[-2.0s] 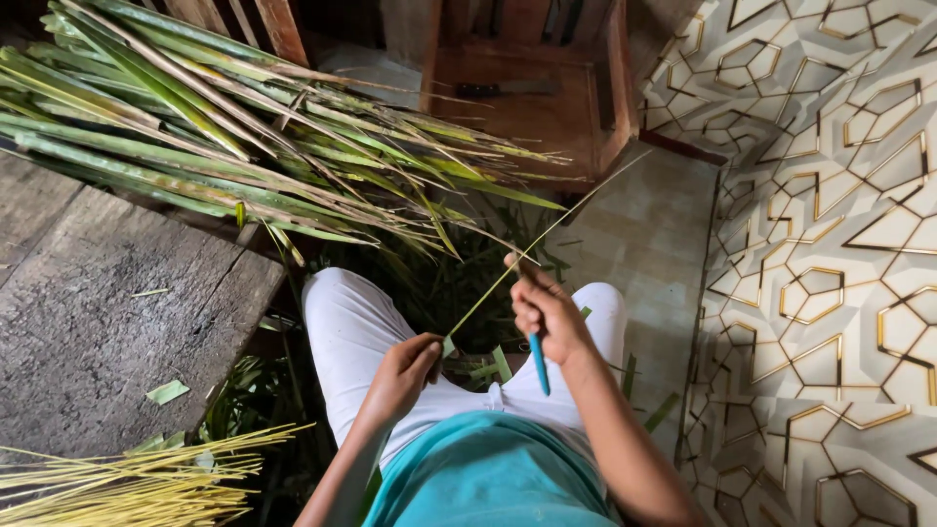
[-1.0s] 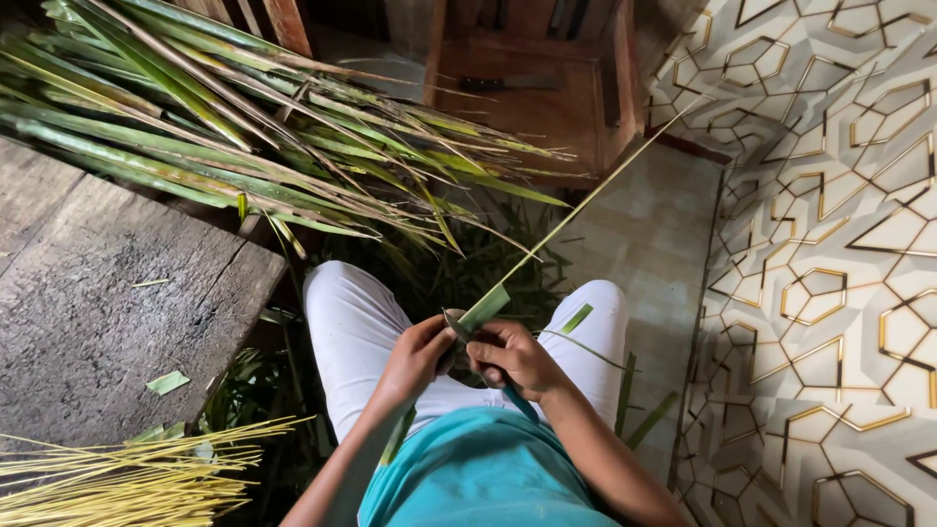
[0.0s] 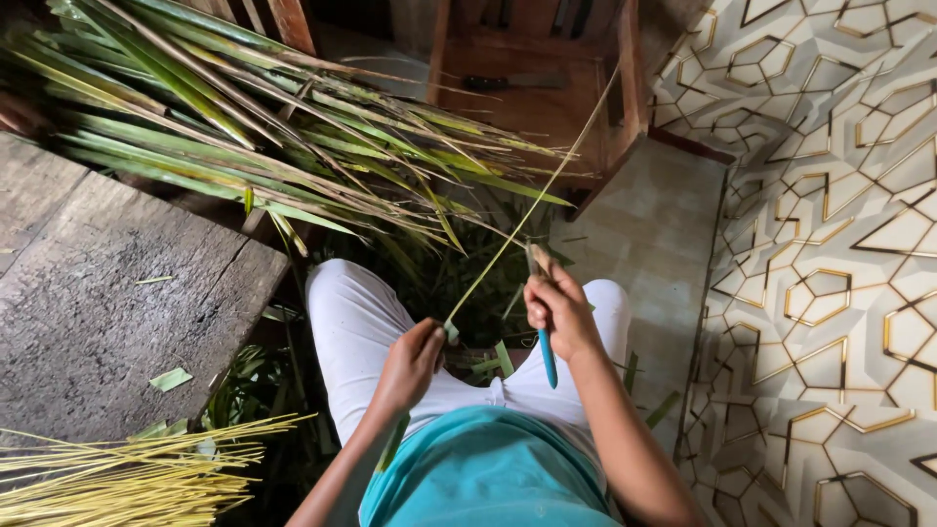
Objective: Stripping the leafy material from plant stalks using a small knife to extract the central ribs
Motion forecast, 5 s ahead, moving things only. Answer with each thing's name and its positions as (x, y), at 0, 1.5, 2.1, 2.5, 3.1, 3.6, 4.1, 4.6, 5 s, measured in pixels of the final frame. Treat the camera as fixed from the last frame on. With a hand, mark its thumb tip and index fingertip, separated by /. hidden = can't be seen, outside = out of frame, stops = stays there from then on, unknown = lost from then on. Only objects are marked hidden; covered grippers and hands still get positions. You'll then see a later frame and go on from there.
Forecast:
small knife with blue handle: (540, 316) (545, 327) (544, 316) (541, 321) (501, 369) (509, 369) (497, 370) (505, 366) (541, 321)
partly stripped palm leaf rib: (505, 246) (517, 246) (521, 263) (525, 261) (522, 268) (516, 229) (543, 246) (544, 244) (516, 235)
left hand: (442, 333)/(448, 345) (449, 356)/(451, 369) (434, 356)/(440, 343) (439, 360)/(445, 351) (454, 352)/(452, 347) (457, 338)/(464, 340) (466, 330)/(466, 346) (468, 332)/(470, 344) (447, 328)/(456, 340)
right hand: (530, 281)/(530, 250) (523, 286)/(519, 268) (532, 275)/(521, 254) (526, 280)/(515, 262) (483, 329)/(472, 293) (494, 334)/(479, 310) (475, 345)/(478, 350) (482, 338)/(483, 340) (525, 286)/(521, 255)

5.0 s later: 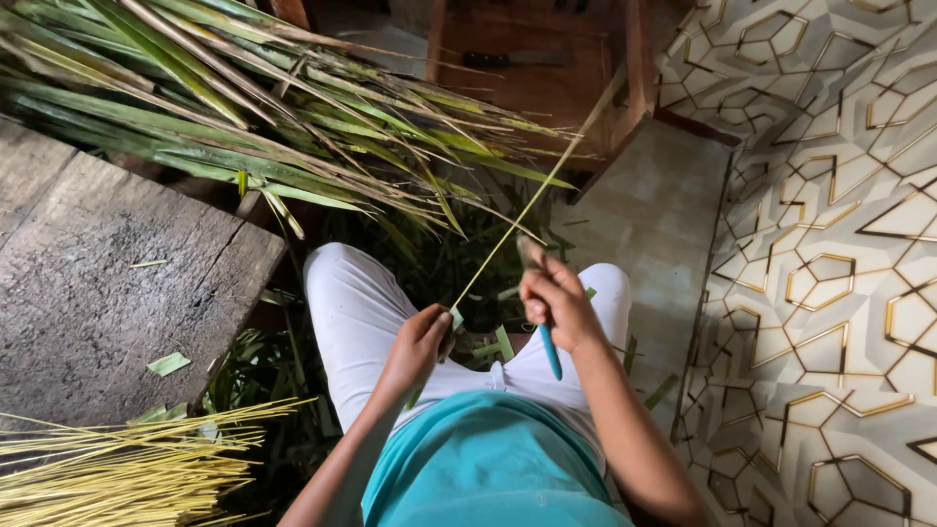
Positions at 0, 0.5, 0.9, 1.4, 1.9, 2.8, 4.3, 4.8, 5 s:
small knife with blue handle: (542, 312) (504, 350) (552, 300) (528, 327) (513, 345) (512, 344) (507, 360) (500, 355) (497, 347)
partly stripped palm leaf rib: (517, 224) (536, 215) (543, 196) (541, 226) (539, 221) (541, 226) (567, 211) (554, 224) (548, 221)
left hand: (447, 318)/(455, 331) (472, 330)/(466, 321) (461, 344)/(453, 359) (462, 346)/(457, 352) (443, 338)/(453, 308) (472, 343)/(464, 318) (460, 329)/(457, 347) (468, 326)/(465, 334) (462, 323)/(460, 329)
right hand: (525, 276)/(522, 244) (483, 317)/(476, 288) (538, 266)/(528, 241) (509, 287)/(496, 265) (495, 306)/(481, 282) (497, 306)/(483, 281) (483, 345)/(465, 324) (473, 334)/(479, 338) (467, 325)/(477, 334)

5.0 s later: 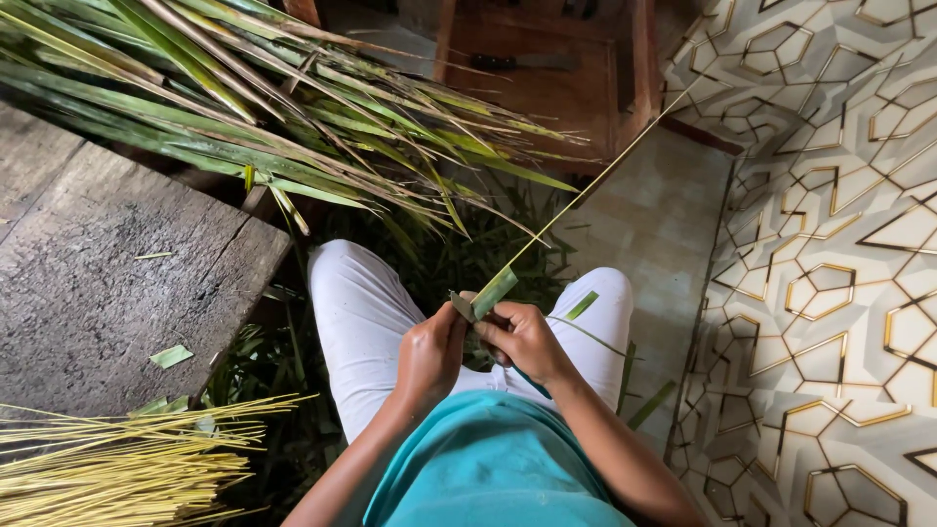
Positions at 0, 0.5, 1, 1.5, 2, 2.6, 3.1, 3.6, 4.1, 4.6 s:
small knife with blue handle: (499, 346) (521, 333) (519, 328) (513, 347) (513, 354) (525, 352) (509, 348) (536, 324) (539, 313) (552, 297)
partly stripped palm leaf rib: (553, 221) (537, 210) (533, 233) (560, 212) (566, 184) (566, 217) (557, 220) (552, 205) (549, 199) (448, 254)
left hand: (465, 321)/(462, 327) (467, 313)/(465, 307) (467, 322)/(471, 316) (464, 318)/(473, 321) (462, 317)/(467, 331) (469, 316)/(466, 335) (471, 320)/(464, 325) (460, 320)/(454, 337) (470, 332)/(470, 333) (467, 298)/(471, 294)
right hand: (469, 323)/(479, 333) (502, 300)/(495, 269) (502, 290)/(493, 285) (491, 317)/(482, 290) (491, 316)/(479, 287) (498, 322)/(477, 293) (488, 318)/(478, 302) (512, 281)/(505, 282) (524, 270)/(513, 241) (546, 255)/(537, 229)

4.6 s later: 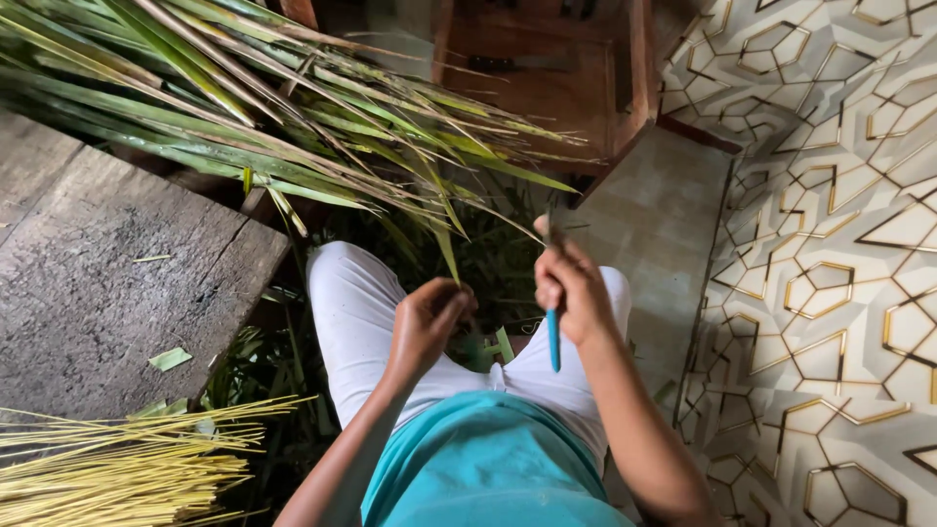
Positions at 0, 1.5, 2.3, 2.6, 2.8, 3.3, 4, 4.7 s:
small knife with blue handle: (552, 299) (520, 338) (538, 337) (554, 305) (551, 310) (503, 341) (502, 344) (514, 342)
partly stripped palm leaf rib: (448, 256) (305, 352) (318, 416) (318, 443) (316, 464) (491, 273) (476, 271) (468, 282)
left hand: (467, 300)/(471, 296) (482, 321)/(484, 294) (472, 321)/(482, 307) (465, 345)/(473, 328) (456, 334)/(459, 322) (472, 313)/(475, 307) (456, 310)/(462, 304) (453, 324)/(463, 320)
right hand: (546, 257)/(537, 231) (512, 301)/(502, 287) (519, 298)/(543, 253) (542, 268)/(536, 257) (536, 265)/(537, 271) (483, 305)/(477, 288) (479, 305)/(473, 275) (493, 298)/(483, 276)

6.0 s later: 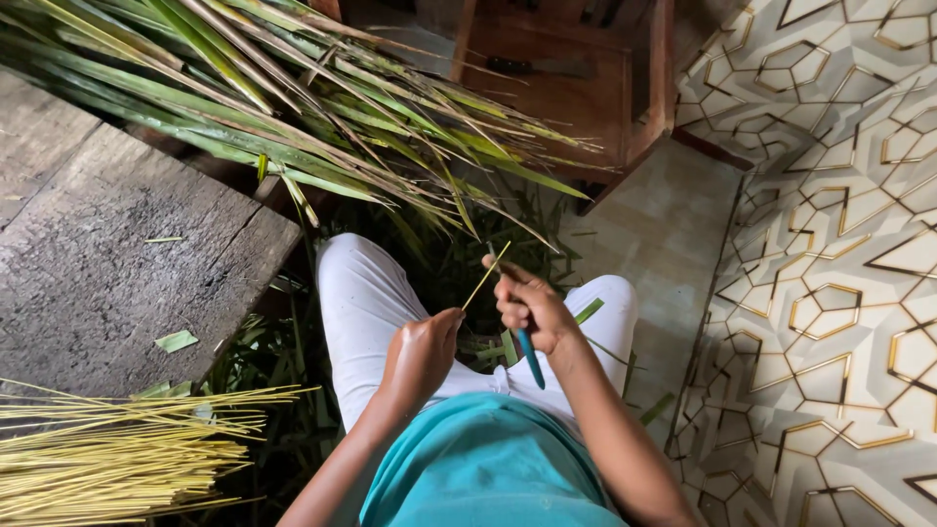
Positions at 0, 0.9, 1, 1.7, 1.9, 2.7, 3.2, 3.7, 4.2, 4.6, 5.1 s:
small knife with blue handle: (515, 319) (542, 313) (549, 307) (526, 328) (521, 330) (517, 334) (515, 339) (504, 352) (476, 319) (469, 300) (483, 265)
partly stripped palm leaf rib: (480, 284) (261, 483) (211, 504) outside hidden hidden hidden hidden hidden hidden hidden
long green palm leaf: hidden hidden hidden hidden hidden hidden hidden (230, 160) (280, 185) (312, 192) (382, 209)
left hand: (455, 326)/(463, 317) (430, 333)/(447, 323) (384, 338)/(409, 314) (173, 426)/(193, 404) (232, 419)/(244, 383) (296, 420)/(293, 403) (305, 400)/(305, 403) (361, 207)/(359, 198) (414, 230)/(413, 209) (461, 250)/(464, 224) (564, 309)/(573, 276)
right hand: (502, 280)/(491, 260) (531, 268)/(519, 248) (537, 261)/(525, 247) (514, 291)/(497, 275) (509, 292)/(493, 277) (506, 296)/(489, 282) (506, 301)/(490, 289) (496, 314)/(481, 298) (461, 282)/(459, 263) (461, 257)/(459, 234) (480, 224)/(489, 206)

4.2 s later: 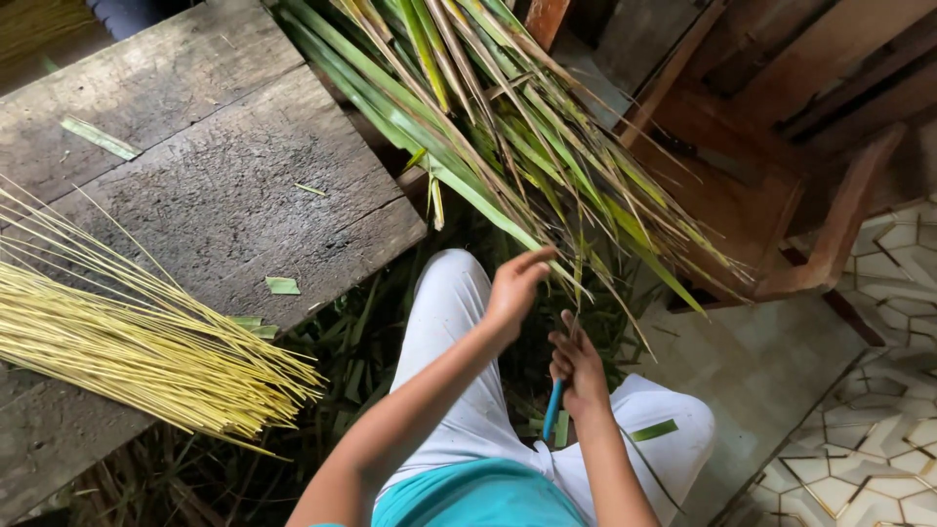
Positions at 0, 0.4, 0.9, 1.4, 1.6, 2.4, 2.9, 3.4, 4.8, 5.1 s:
small knife with blue handle: (559, 378) (560, 357) (593, 332) (620, 346) (664, 396) (734, 457) (605, 406) (627, 409) (605, 437) (579, 463)
long green palm leaf: (447, 176) (480, 200) (529, 240) (575, 263) (613, 299) (667, 331) (730, 392) (741, 296) (722, 262) (701, 312)
left hand: (548, 271)/(554, 250) (596, 320)/(609, 295) (688, 437)/(710, 407) (521, 255)/(489, 258) (502, 236)/(471, 228) (503, 260)/(509, 249) (579, 412)/(587, 373) (544, 407)/(556, 404) (558, 412)/(557, 417) (551, 409)/(550, 406)
right hand: (561, 336)/(565, 316) (574, 313)/(577, 287) (612, 294)/(624, 278) (653, 313)/(654, 301) (708, 357)/(709, 335) (804, 437)/(768, 414) (636, 366)/(637, 350) (660, 364)/(646, 362) (585, 401)/(584, 399) (563, 419)/(563, 410)

